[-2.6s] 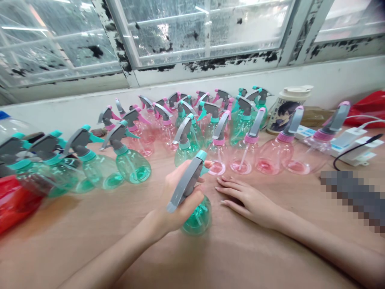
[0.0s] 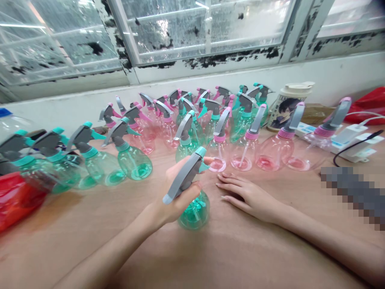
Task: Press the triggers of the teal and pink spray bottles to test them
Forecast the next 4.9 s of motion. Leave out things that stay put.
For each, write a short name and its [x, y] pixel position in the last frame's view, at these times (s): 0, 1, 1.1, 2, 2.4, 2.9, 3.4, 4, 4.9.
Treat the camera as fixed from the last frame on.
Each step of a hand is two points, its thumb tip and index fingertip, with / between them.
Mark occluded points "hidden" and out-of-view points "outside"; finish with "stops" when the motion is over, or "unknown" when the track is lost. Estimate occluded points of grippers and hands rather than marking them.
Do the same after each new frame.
teal spray bottle with grey trigger head: [191, 196] [191, 195] [191, 195] [191, 196] [191, 197] [190, 200] [181, 197] [160, 167] [161, 154]
teal spray bottle with grey trigger head: [186, 144] [186, 144] [186, 144] [186, 144] [186, 144] [186, 144] [186, 144] [186, 144] [187, 155]
right hand: [225, 199]/[215, 187] [225, 199]/[215, 187] [225, 199]/[215, 187] [225, 199]/[215, 187] [225, 199]/[215, 186] [224, 199]/[215, 187] [224, 199]/[215, 189] [206, 175]/[204, 168] [179, 156]/[194, 146]

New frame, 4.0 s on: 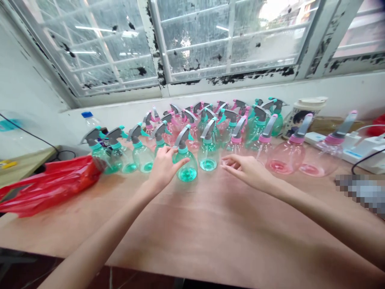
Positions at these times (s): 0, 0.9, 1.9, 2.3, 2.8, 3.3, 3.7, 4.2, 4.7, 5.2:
teal spray bottle with grey trigger head: [185, 159] [186, 150] stops
teal spray bottle with grey trigger head: [208, 150] [207, 151] [221, 203] [224, 203] [228, 187] [231, 178] stops
left hand: [187, 158]/[179, 152] [188, 149]/[178, 143] [245, 190]/[238, 168] [237, 185]/[248, 172] [234, 173]/[245, 162] [237, 170]/[246, 158] [236, 170]/[247, 164] [235, 171]/[241, 165] [236, 171]/[246, 160] [234, 172]/[243, 163]
right hand: [224, 166]/[222, 162] [202, 151]/[213, 145] [212, 209]/[225, 186] [253, 194]/[249, 196] [243, 190]/[235, 187] [244, 186]/[235, 185] stops

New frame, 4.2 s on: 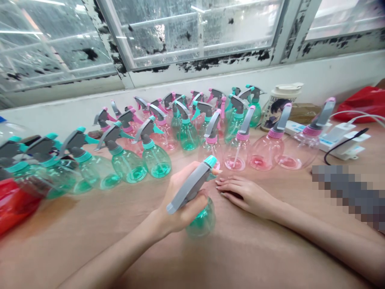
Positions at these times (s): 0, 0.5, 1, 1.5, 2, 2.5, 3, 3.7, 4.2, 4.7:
left hand: [206, 192]/[214, 181] [207, 192]/[220, 175] [205, 194]/[216, 180] [204, 185]/[213, 167] [206, 189]/[221, 178] [206, 192]/[213, 188] [207, 186]/[217, 166] [209, 189]/[218, 180] [207, 186]/[216, 175] [206, 184]/[215, 168]
right hand: [225, 195]/[216, 193] [226, 194]/[216, 191] [226, 196]/[217, 193] [224, 201]/[215, 191] stops

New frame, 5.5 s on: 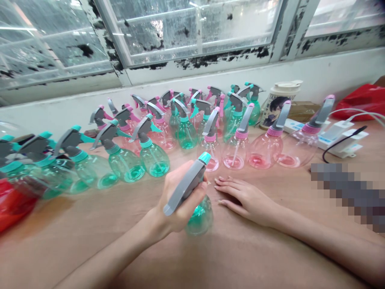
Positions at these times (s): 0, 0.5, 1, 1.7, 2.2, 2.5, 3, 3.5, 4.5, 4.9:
teal spray bottle with grey trigger head: [196, 201] [197, 200] [194, 201] [178, 172] [178, 157] [177, 153] [179, 149] stops
pink spray bottle with grey trigger head: [209, 145] [209, 145] [209, 145] [209, 145] [209, 145] [209, 145] [209, 145] [207, 147] [202, 222] [208, 211]
left hand: [204, 185]/[205, 184] [205, 182]/[212, 170] [209, 182]/[212, 167] [137, 227]/[134, 206] [131, 245]/[135, 229] [136, 235]/[140, 224] [156, 212]/[159, 203] [193, 206]/[194, 195] [211, 201]/[217, 175] [213, 195]/[226, 165]
right hand: [222, 203]/[214, 190] [222, 202]/[214, 190] [201, 245]/[201, 187] [172, 188]/[181, 159] [177, 167]/[181, 142] [177, 161]/[178, 137] [210, 158]/[207, 153] [202, 150]/[214, 137] [219, 241]/[211, 195] [234, 205]/[225, 183]

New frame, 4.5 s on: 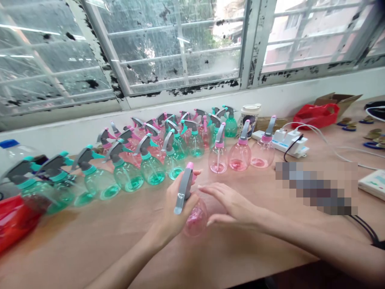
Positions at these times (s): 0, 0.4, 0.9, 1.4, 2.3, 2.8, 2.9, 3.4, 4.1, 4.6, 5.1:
pink spray bottle with grey trigger head: [192, 207] [196, 199] [196, 195] [198, 192] [197, 194] [196, 191] stops
left hand: [197, 192]/[201, 173] [198, 188]/[207, 167] [199, 186]/[203, 181] [202, 184]/[209, 167] [199, 185]/[205, 175] [200, 183]/[207, 166] [200, 183]/[207, 165] [201, 184]/[208, 165] [200, 183]/[203, 179] [201, 184]/[207, 166] [201, 184]/[207, 165]
right hand: [206, 224]/[199, 192] [220, 202]/[213, 185] [219, 201]/[213, 185] [220, 199]/[213, 185] stops

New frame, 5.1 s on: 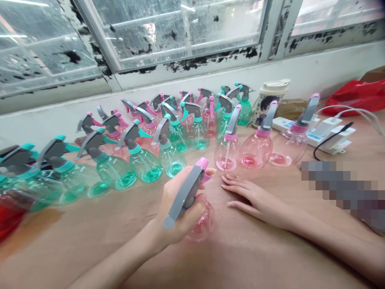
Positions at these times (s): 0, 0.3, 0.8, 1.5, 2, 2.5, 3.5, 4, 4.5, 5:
pink spray bottle with grey trigger head: [197, 209] [197, 209] [196, 207] [197, 207] [197, 207] [198, 207] [197, 195] [198, 156] [196, 149] [196, 149]
left hand: [203, 197]/[213, 169] [202, 195]/[210, 174] [204, 193]/[212, 173] [205, 191]/[213, 167] [203, 191]/[205, 188] [202, 189]/[211, 171] [194, 202]/[185, 165] [173, 220]/[176, 205] [182, 219]/[188, 204] [228, 156]/[217, 137]
right hand: [230, 205]/[220, 187] [230, 205]/[220, 187] [230, 206]/[220, 187] [230, 205]/[221, 187] [230, 205]/[221, 187] [230, 206]/[221, 188] [191, 211]/[197, 177] [196, 165]/[203, 150] [214, 160]/[218, 149] [227, 151]/[232, 131]

